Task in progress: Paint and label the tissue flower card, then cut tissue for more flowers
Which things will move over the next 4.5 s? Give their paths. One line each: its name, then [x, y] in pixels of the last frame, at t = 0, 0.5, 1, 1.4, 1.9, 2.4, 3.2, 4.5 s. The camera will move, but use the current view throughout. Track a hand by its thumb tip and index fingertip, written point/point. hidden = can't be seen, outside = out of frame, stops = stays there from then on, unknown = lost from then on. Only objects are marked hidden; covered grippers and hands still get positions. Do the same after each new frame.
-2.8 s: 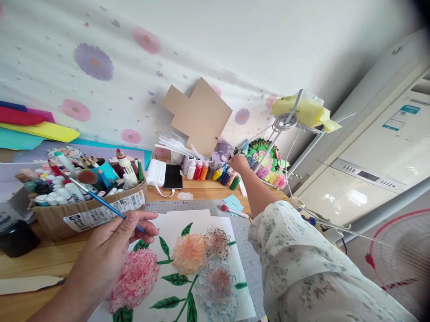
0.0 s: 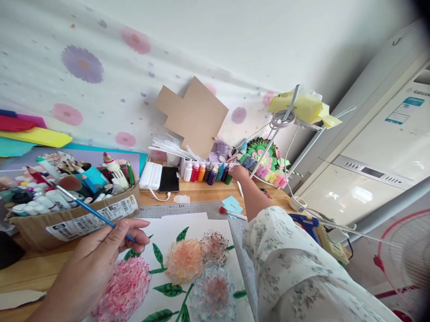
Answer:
blue-handled paintbrush: hidden [97, 215] [102, 218] [100, 218] [100, 219] outside [279, 234] [295, 246]
tissue flower card: [175, 273] [175, 273] [175, 273] [175, 273] [175, 273] [175, 273] [175, 273] [175, 290]
dark blue paint bottle: [212, 176] [212, 176] [212, 176] [219, 179] [235, 178] stops
right hand: [230, 172]/[232, 170] [234, 170]/[237, 169] [218, 174]/[222, 172] [221, 176]/[224, 175] unknown

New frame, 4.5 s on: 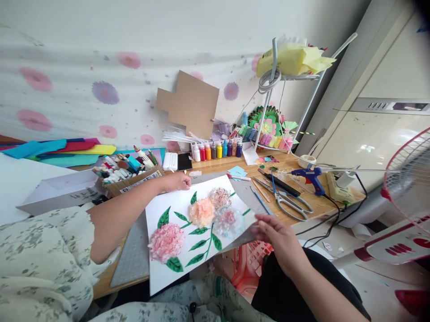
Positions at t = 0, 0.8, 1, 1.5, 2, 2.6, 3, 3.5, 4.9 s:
tissue flower card: [196, 224] [205, 214] [214, 211] [220, 210] stops
cardboard box of markers: [131, 174] [131, 174] [131, 174] [131, 174] [131, 174] [126, 181] [130, 180] stops
left hand: [192, 188]/[191, 187] [174, 206]/[175, 209] [186, 208]/[183, 207] [184, 203]/[182, 198] [174, 198]/[176, 201] [169, 197]/[172, 201] [172, 199]/[172, 205] [172, 201]/[172, 205] [102, 191]/[100, 178]
right hand: [257, 219]/[255, 215] [234, 181]/[235, 178] [237, 176]/[238, 173] [229, 167]/[226, 167] [149, 165]/[146, 169] [134, 191]/[131, 184] [146, 168]/[145, 167] [147, 171]/[147, 170] [155, 188]/[156, 192]

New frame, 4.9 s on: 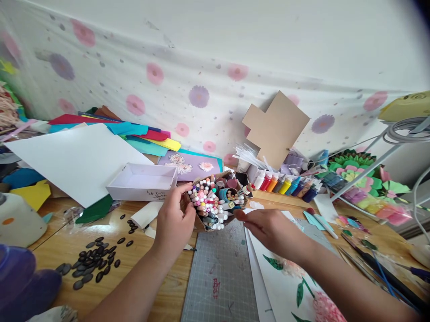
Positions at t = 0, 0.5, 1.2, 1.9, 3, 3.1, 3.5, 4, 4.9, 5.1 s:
cardboard box of markers: [215, 200] [217, 213] stops
left hand: [190, 203]/[191, 186] [193, 207]/[198, 198] [191, 209]/[196, 204] [191, 212]/[197, 209] [191, 213]/[198, 211] [191, 214]/[198, 212] [191, 214]/[199, 211] [190, 212]/[197, 209] [190, 208]/[195, 205] [190, 209]/[195, 205]
right hand: [247, 224]/[243, 228] [218, 192]/[209, 191] [228, 197]/[227, 200] [228, 197]/[227, 200] [238, 194]/[234, 194] [238, 194]/[235, 194] [228, 193]/[218, 193] [236, 188]/[233, 191] [232, 192]/[225, 196] [233, 190]/[226, 192]

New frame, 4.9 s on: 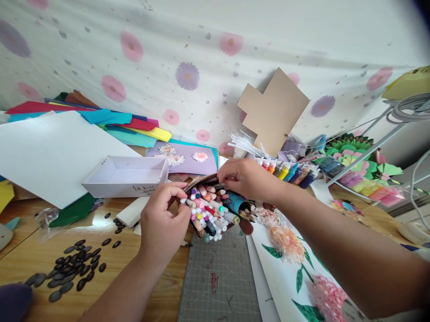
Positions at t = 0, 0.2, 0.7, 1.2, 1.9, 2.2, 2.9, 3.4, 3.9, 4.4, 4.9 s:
cardboard box of markers: [212, 210] [212, 210] [213, 209] [213, 210] [212, 211] [212, 211] [213, 213] [214, 208] [211, 197] [209, 194] [205, 191]
white marker with dark blue ends: hidden hidden hidden hidden hidden hidden hidden [215, 174] [245, 173] [259, 194] [229, 204]
left hand: [181, 204]/[185, 200] [180, 205]/[186, 200] [180, 205]/[185, 201] [180, 205]/[186, 201] [181, 203]/[185, 199] [180, 204]/[186, 199] [181, 204]/[186, 199] [180, 205]/[186, 201] [180, 196]/[181, 190] [180, 195]/[181, 188] [180, 190]/[180, 184]
right hand: [227, 182]/[220, 187] [229, 181]/[221, 183] [230, 178]/[227, 183] [222, 180]/[218, 185] [214, 188]/[214, 195] [219, 188]/[209, 189] [219, 194]/[212, 195] [233, 165]/[232, 163] [277, 161]/[277, 157] [285, 188]/[283, 184] [240, 203]/[236, 204]

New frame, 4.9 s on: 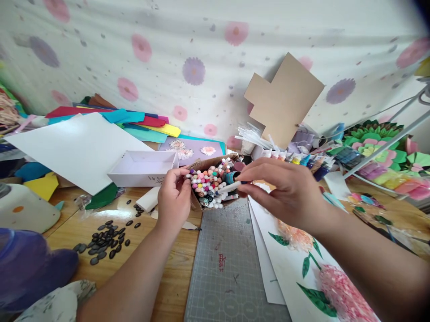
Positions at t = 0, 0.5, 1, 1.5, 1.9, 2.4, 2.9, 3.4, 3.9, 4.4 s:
cardboard box of markers: [213, 182] [201, 178] [213, 179] [209, 176] stops
black star-patterned brush pen: hidden hidden [219, 164] [227, 177] [238, 201] [252, 232] [273, 260] [325, 284] outside outside
black pen cap: hidden hidden [238, 144] [258, 155] [254, 179] [330, 185] [298, 265] hidden hidden hidden
left hand: [189, 178]/[189, 173] [188, 178]/[188, 165] [184, 178]/[184, 166] [209, 198]/[204, 184] [233, 217]/[231, 211] [253, 253]/[248, 258] [279, 292]/[281, 298] [336, 300]/[335, 316] [282, 272]/[265, 263] outside
right hand: [242, 186]/[238, 187] [203, 184]/[202, 181] [241, 144]/[242, 141] [265, 155]/[263, 149] [255, 176]/[256, 179] [336, 179]/[324, 182] [295, 270]/[283, 260] [323, 316]/[319, 275] outside outside

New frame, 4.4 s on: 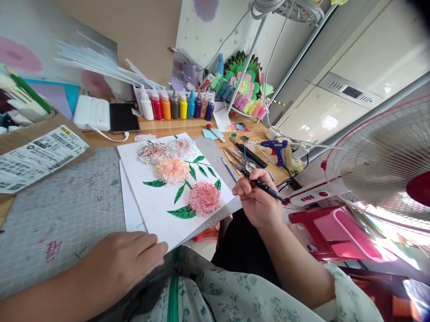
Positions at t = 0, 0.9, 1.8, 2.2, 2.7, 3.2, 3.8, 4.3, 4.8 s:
black star-patterned brush pen: [262, 185] [159, 213] [159, 214] [165, 214] [184, 196] [223, 198] [196, 197] [189, 196] [188, 196]
left hand: [157, 250]/[157, 259] [143, 270]/[153, 265] [144, 274]/[160, 256] [136, 282]/[147, 276] [75, 225]/[81, 222] [112, 239]/[134, 234] [149, 251]/[171, 229] stops
right hand: [246, 191]/[254, 178] [139, 209]/[145, 216] [146, 214]/[144, 217] [148, 213]/[147, 217] [185, 185]/[181, 190] [216, 185]/[211, 189] [177, 203]/[178, 197] [174, 202]/[172, 197] [172, 202]/[171, 198]

